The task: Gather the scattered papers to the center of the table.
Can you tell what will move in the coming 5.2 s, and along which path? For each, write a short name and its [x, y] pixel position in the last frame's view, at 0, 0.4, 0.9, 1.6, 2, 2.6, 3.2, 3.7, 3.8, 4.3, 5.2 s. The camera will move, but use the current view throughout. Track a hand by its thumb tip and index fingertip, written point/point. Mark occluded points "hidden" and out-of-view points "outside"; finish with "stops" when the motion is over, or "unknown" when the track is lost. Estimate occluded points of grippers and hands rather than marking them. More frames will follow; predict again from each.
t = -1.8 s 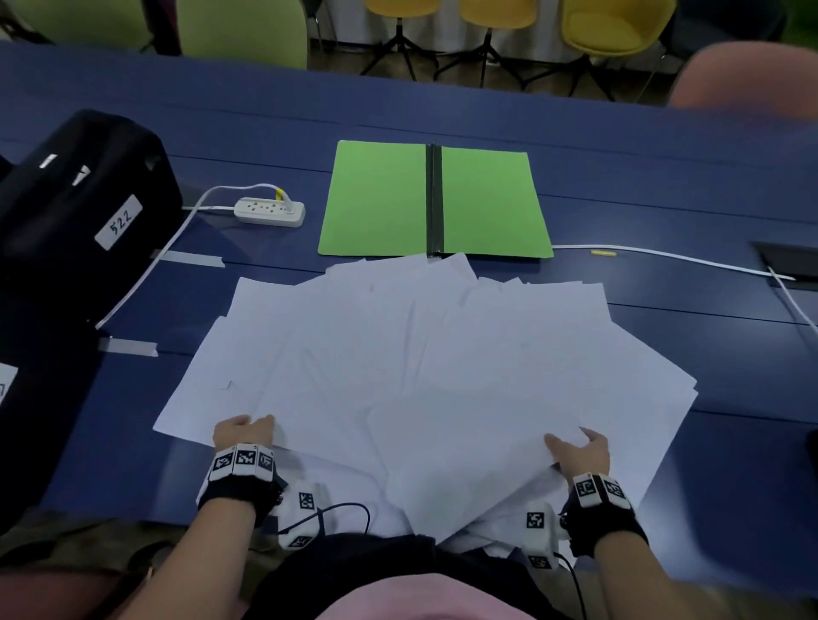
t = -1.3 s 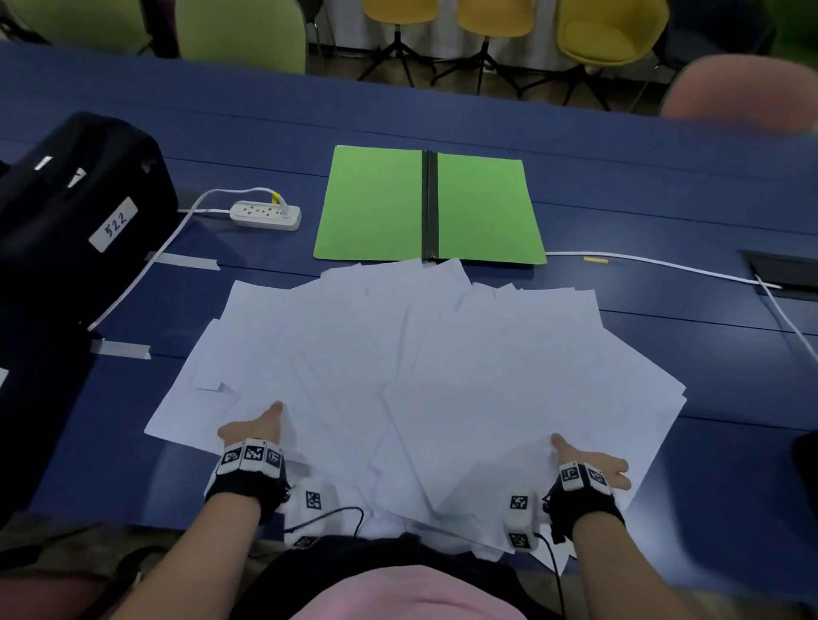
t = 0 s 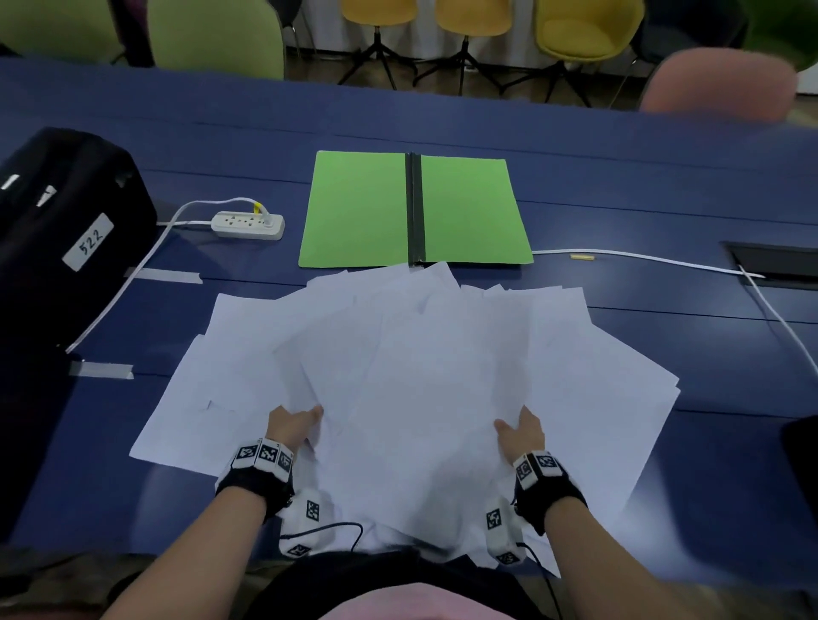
pile of white paper sheets: [409, 403] [413, 407] [416, 407] [414, 407] [415, 407] [411, 408] [414, 400] [409, 401] [395, 410] stops
left hand: [318, 411]/[312, 420] [351, 398]/[312, 419] [339, 424]/[328, 421] [338, 424]/[338, 424] [337, 424]/[338, 421] [338, 421]/[329, 421] [338, 422]/[322, 421] [354, 388]/[329, 406] [364, 389]/[326, 410] [357, 428]/[334, 427] [384, 417]/[363, 400]
right hand: [499, 419]/[514, 406] [578, 445]/[627, 463] [575, 452]/[585, 441] [558, 424]/[609, 433] [559, 425]/[585, 429] [603, 428]/[611, 420] [653, 387]/[645, 383] [520, 411]/[519, 406] [505, 428]/[504, 425] [531, 384]/[526, 376] [485, 418]/[500, 422]

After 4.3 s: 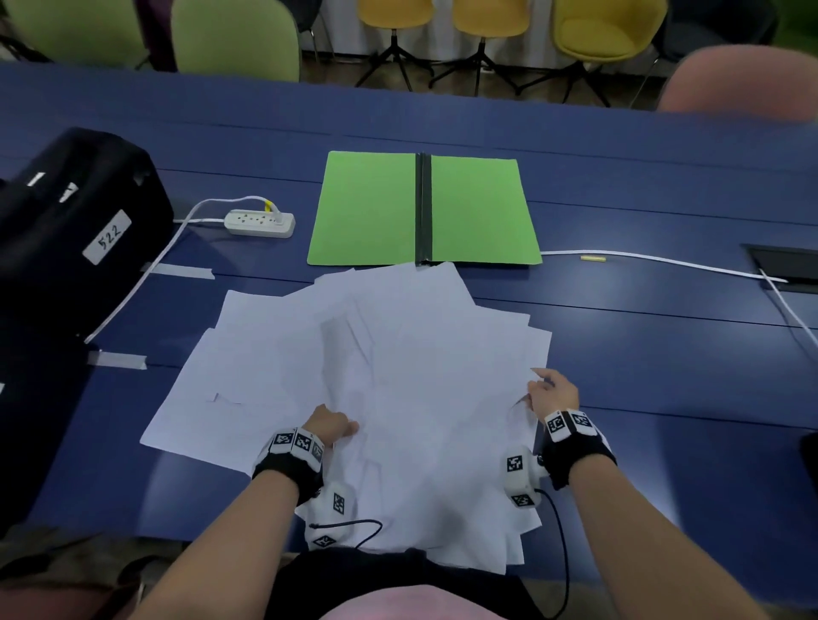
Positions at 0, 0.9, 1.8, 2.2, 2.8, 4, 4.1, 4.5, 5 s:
left hand: [358, 424]/[336, 423] [385, 414]/[365, 396] unknown
right hand: [535, 386]/[530, 377] [487, 419]/[502, 422] [503, 426]/[524, 430] [505, 433]/[531, 437] [510, 436]/[526, 440] [508, 438]/[525, 440] [507, 437]/[525, 440] [505, 436]/[525, 439] [506, 436]/[517, 442]

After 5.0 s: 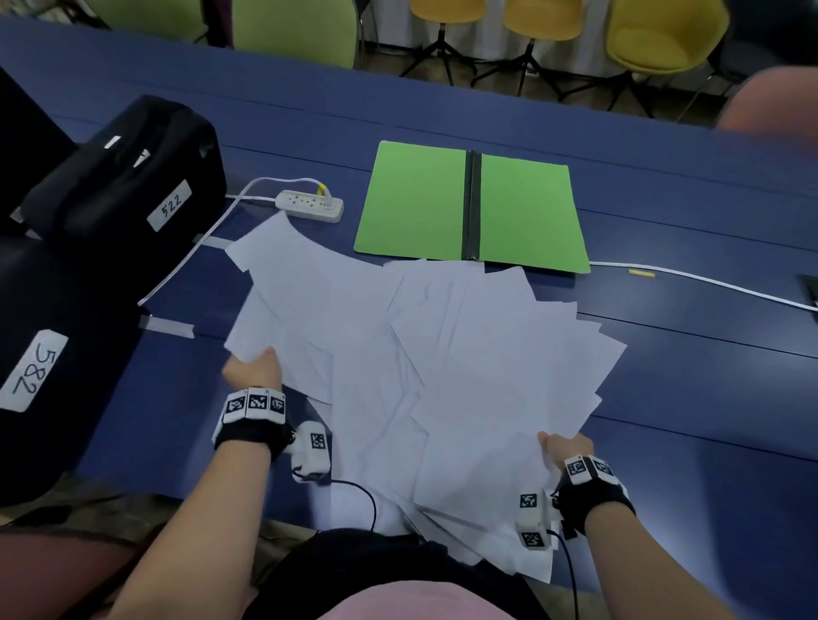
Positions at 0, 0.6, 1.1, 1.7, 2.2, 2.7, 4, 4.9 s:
pile of white paper sheets: [431, 390] [435, 388] [433, 378] [440, 383] [437, 379] [423, 367] [467, 384] [473, 400]
left hand: [267, 350]/[255, 344] [279, 335]/[290, 354] [331, 323]/[300, 327] [315, 375]/[313, 368] [321, 364]/[311, 359] [318, 327]/[304, 328] [431, 329]/[413, 318] [433, 412]/[428, 401]
right hand: [549, 442]/[557, 449] [548, 443]/[564, 452] [534, 429]/[555, 435] [520, 421]/[544, 426] [545, 436]/[566, 442] [557, 443]/[553, 444] [549, 412]/[538, 434] [527, 421]/[547, 425]

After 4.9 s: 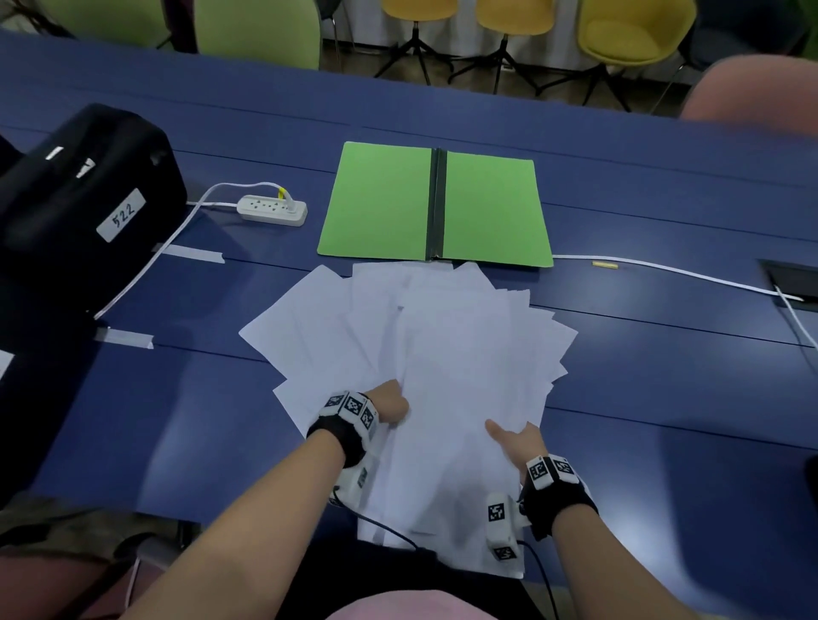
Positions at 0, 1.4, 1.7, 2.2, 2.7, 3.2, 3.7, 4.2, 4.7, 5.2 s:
pile of white paper sheets: [435, 399] [442, 399] [442, 396] [471, 388] [463, 403] [466, 404] [440, 402] [420, 382] [420, 338] [444, 404]
left hand: [392, 412]/[390, 401] [322, 387]/[311, 391] [325, 383]/[321, 376] [358, 399]/[312, 384] [369, 391]/[345, 395] [368, 390]/[359, 390] [338, 397]/[319, 393] [315, 348]/[282, 335] [349, 319]/[333, 298] [410, 405]/[380, 387]
right hand: [487, 418]/[510, 421] [527, 427]/[564, 430] [502, 415]/[550, 410] [546, 435]/[573, 447] [538, 441]/[547, 454] [531, 442]/[544, 454] [531, 448]/[538, 455] [524, 442]/[542, 455] [518, 441]/[522, 450] [488, 403]/[502, 412]

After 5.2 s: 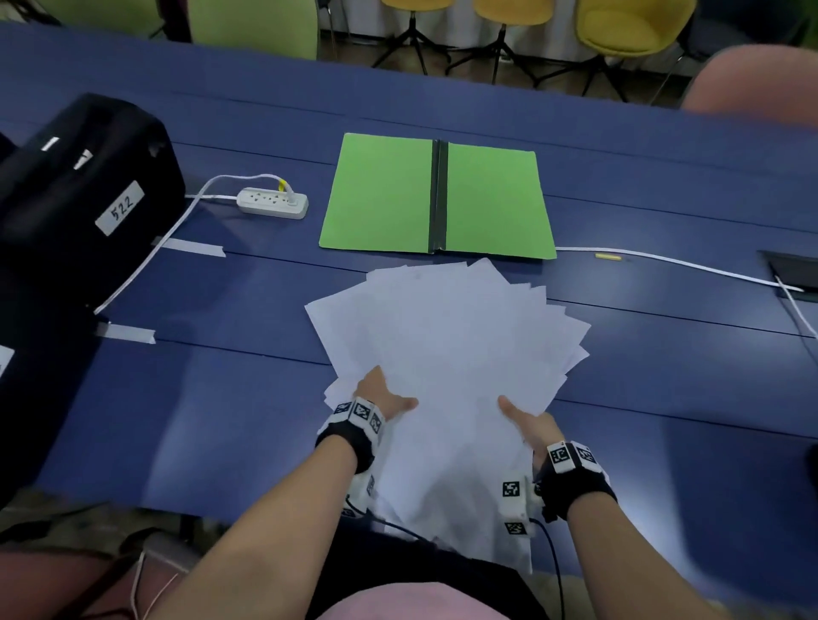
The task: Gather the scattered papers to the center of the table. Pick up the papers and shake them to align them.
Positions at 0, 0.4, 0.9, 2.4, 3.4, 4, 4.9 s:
pile of white paper sheets: [450, 396] [447, 393] [449, 392] [449, 398] [476, 228] [455, 228] [471, 189]
left hand: [416, 398]/[385, 380] [360, 376]/[322, 374] [365, 357]/[357, 375] [401, 397]/[388, 381] [419, 283]/[403, 286] [405, 275]/[388, 279] [404, 251]/[398, 252]
right hand: [495, 395]/[507, 404] [489, 401]/[510, 423] [489, 419]/[506, 423] [494, 426]/[498, 412] [523, 308]/[530, 296] [514, 276]/[531, 253] [531, 251]/[550, 238]

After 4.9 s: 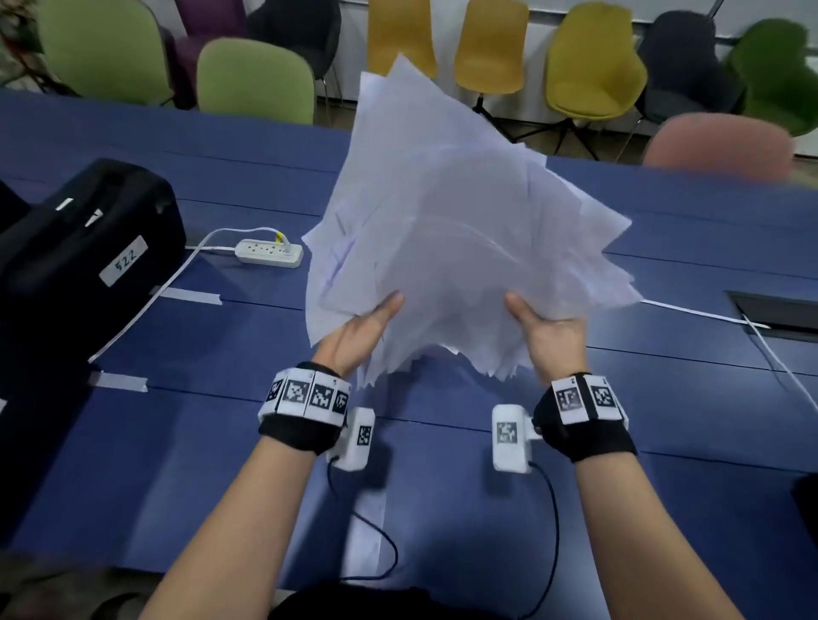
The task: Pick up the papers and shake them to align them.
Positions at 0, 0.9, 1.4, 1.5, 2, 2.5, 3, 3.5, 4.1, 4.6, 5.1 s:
pile of white paper sheets: [454, 243] [442, 324] [440, 290] [428, 299] [440, 242] [440, 285] [439, 286] [437, 285] [423, 289] [435, 294] [416, 317]
left hand: [394, 299]/[388, 299] [396, 352]/[388, 336] [404, 333]/[377, 333] [393, 339]/[367, 339] [393, 302]/[378, 303] [404, 320]/[392, 305] [398, 318]/[386, 312] [395, 306]/[375, 305] [388, 315]/[378, 316] [391, 314]/[376, 323] [359, 337]/[344, 341]
right hand: [510, 297]/[527, 285] [498, 357]/[505, 342] [497, 336]/[506, 318] [498, 333]/[504, 312] [501, 302]/[514, 283] [492, 329]/[503, 303] [535, 304]/[535, 296] [553, 292]/[543, 273] [472, 203]/[472, 187] [545, 267]/[548, 251] [478, 361]/[490, 329]

